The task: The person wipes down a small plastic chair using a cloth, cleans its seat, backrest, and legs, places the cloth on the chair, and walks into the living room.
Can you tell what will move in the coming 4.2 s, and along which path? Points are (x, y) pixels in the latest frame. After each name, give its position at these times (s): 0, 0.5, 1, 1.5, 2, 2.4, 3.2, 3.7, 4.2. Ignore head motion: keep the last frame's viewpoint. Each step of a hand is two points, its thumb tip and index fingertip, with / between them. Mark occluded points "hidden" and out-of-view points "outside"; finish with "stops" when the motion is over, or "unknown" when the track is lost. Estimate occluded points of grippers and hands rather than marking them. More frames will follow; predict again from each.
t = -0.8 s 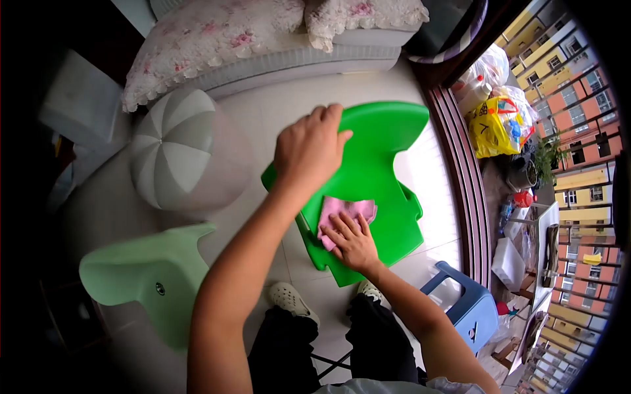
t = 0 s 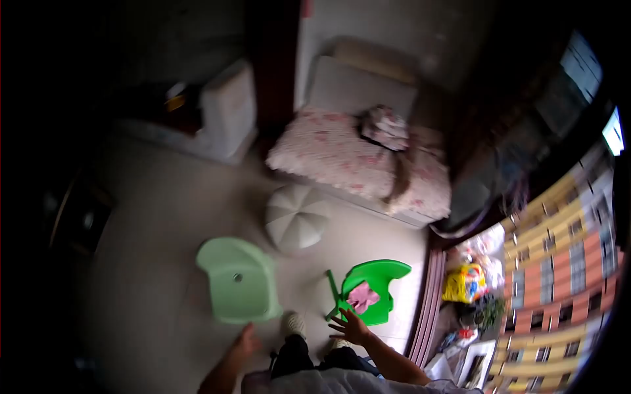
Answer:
left hand: (247, 324)/(253, 327) outside outside (124, 389)/(125, 379) (82, 343)/(85, 334) (77, 348)/(79, 340) unknown
right hand: (349, 308)/(339, 308) (241, 323)/(231, 325) (147, 332)/(154, 336) (91, 308)/(100, 316) (75, 261)/(81, 270) (55, 273)/(60, 282) (36, 259)/(39, 264) (32, 243)/(34, 249) (33, 223)/(35, 228)

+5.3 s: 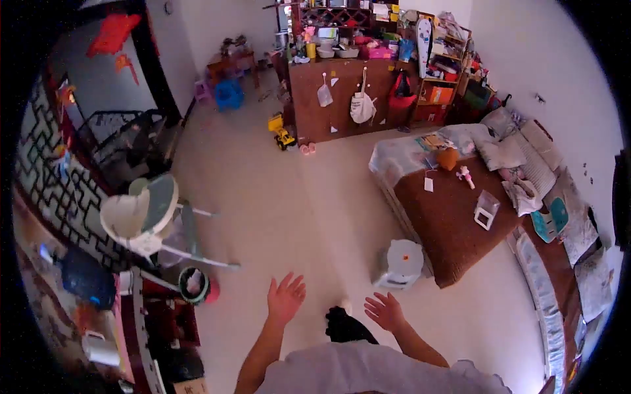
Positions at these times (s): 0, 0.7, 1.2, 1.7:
left hand: (271, 278)/(292, 274) (270, 170)/(279, 171) (315, 109)/(324, 109) (307, 74)/(313, 74)
right hand: (389, 292)/(374, 293) (370, 155)/(362, 159) (375, 121)/(368, 122) (350, 38)/(349, 40)

